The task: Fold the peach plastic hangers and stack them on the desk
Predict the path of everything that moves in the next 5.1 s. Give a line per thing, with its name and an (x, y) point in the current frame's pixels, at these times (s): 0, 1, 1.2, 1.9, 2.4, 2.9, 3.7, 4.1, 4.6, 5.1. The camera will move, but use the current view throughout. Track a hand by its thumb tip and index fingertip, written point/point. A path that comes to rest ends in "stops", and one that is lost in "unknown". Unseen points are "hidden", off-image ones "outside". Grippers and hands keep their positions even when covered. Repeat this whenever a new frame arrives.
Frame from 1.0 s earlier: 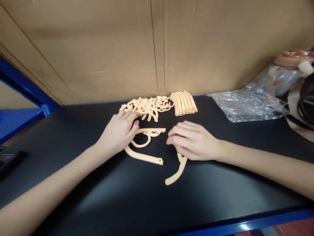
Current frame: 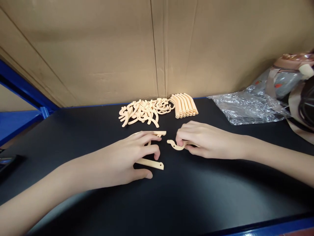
peach folding hanger: (147, 152) (153, 140) (154, 140) (153, 141) (153, 144) (154, 143) (154, 144) (154, 145) (154, 146) (155, 148)
peach hanger clip piece: (181, 146) (186, 141) (184, 145) (182, 149) (182, 152) (181, 148) (182, 152) (183, 155) (184, 157) (185, 160)
left hand: (153, 173)/(156, 164) (164, 155)/(167, 155) (166, 155)/(169, 153) (167, 156)/(171, 153) (167, 158)/(169, 156) (170, 159)/(172, 155) (169, 159)/(172, 156) (169, 160)/(172, 156) (170, 161)/(170, 161) (171, 162)/(170, 163)
right hand: (187, 145)/(185, 150) (189, 145)/(183, 145) (187, 149)/(181, 149) (185, 154)/(174, 150) (186, 157)/(173, 149) (184, 152)/(180, 153) (186, 155)/(186, 159) (186, 161)/(189, 158) (185, 167)/(191, 160) (184, 170)/(190, 162)

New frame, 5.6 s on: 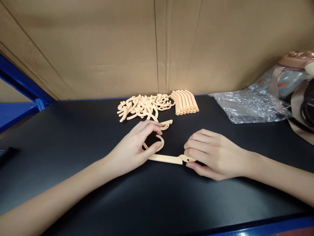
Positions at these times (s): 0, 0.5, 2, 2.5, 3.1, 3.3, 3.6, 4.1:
peach folding hanger: (156, 146) (158, 159) (157, 155) (164, 155) (182, 164) (181, 165) (183, 164) (182, 163)
peach hanger clip piece: (188, 159) (177, 162) (172, 176) (165, 162) hidden hidden hidden hidden
left hand: (161, 143)/(162, 139) (165, 155)/(166, 137) (153, 135)/(164, 131) (157, 140)/(168, 140) (160, 152)/(176, 151) (159, 157)/(178, 159) (159, 160)/(180, 156) (160, 161)/(179, 155)
right hand: (188, 163)/(189, 160) (191, 182)/(184, 181) (191, 202)/(177, 194) (192, 156)/(175, 154) (189, 139)/(185, 138) (187, 146)/(182, 143) (187, 153)/(180, 150) (187, 149)/(181, 148)

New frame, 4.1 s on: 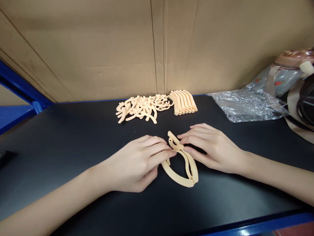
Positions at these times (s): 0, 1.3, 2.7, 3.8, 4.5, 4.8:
peach folding hanger: (181, 163) (113, 139) (117, 133) stops
left hand: (159, 162)/(178, 155) (105, 147)/(115, 131) (124, 119)/(115, 125) unknown
right hand: (186, 149)/(180, 148) (185, 141)/(182, 141) (185, 145)/(181, 145) (185, 146)/(179, 142) (184, 146)/(185, 149) (184, 147)/(183, 150)

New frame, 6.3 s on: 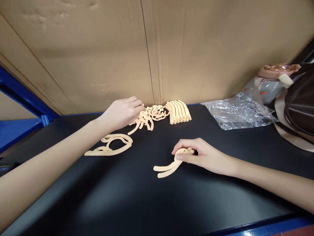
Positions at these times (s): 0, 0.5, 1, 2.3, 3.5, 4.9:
left hand: (140, 110)/(142, 112) (157, 113)/(156, 115) (160, 111)/(155, 113) (165, 173)/(163, 173) (156, 156)/(159, 150) (153, 154)/(157, 151)
right hand: (176, 157)/(175, 158) (176, 157)/(174, 156) (178, 160)/(172, 153) (184, 168)/(175, 159) (192, 118)/(189, 118) (184, 108)/(186, 103)

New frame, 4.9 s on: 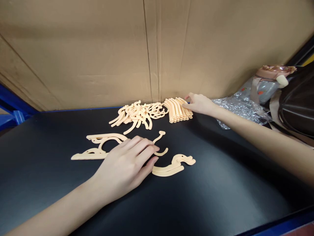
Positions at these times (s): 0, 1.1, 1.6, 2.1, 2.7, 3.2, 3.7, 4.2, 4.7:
peach hanger hook: (159, 142) (159, 142) (159, 142) (159, 142) (157, 145) (155, 143) (159, 148) (166, 166) (162, 158)
curved peach hanger arm: hidden (179, 135) (186, 137) (186, 137) (184, 138) (183, 139) (180, 142) (175, 144) (183, 144)
curved peach hanger arm: hidden (180, 130) (186, 132) (186, 133) (184, 134) (183, 135) (181, 138) stops
left hand: (155, 156)/(158, 152) (161, 163)/(161, 154) (159, 160)/(156, 154) (153, 154)/(153, 151) (147, 151)/(153, 151) (150, 153)/(160, 149) (150, 156)/(165, 151) (154, 165)/(165, 164) (157, 153)/(161, 156)
right hand: (184, 106)/(185, 101) (188, 137)/(174, 127) (192, 139)/(184, 125) (193, 139)/(184, 125) (192, 140)/(183, 127) (191, 141)/(182, 128) (186, 147)/(180, 129) (184, 161)/(170, 153) (183, 180)/(168, 180)

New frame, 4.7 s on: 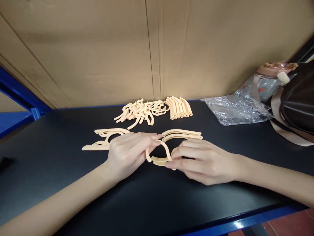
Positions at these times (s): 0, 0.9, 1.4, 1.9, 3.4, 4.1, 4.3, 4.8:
pair of peach hanger clip pieces: (162, 162) (175, 160) (181, 173) stops
peach hanger hook: (161, 148) (187, 115) (188, 115) (188, 115) (187, 115) (186, 115) (186, 115) (183, 119)
curved peach hanger arm: (182, 136) (182, 136) (182, 136) (182, 136) (173, 137) (159, 157) (148, 154) (157, 148)
left hand: (157, 144)/(160, 146) (169, 170)/(174, 165) (178, 190)/(179, 178) (178, 187)/(177, 178) (153, 130)/(156, 130) (155, 131)/(157, 127) (153, 129)/(158, 127) (164, 141)/(164, 146)
right hand: (180, 168)/(166, 167) (187, 130)/(183, 127) (186, 131)/(183, 130) (186, 131)/(184, 131) (185, 133)/(184, 133) (185, 134)/(183, 134) (185, 134)/(183, 135) (184, 137)/(182, 136)

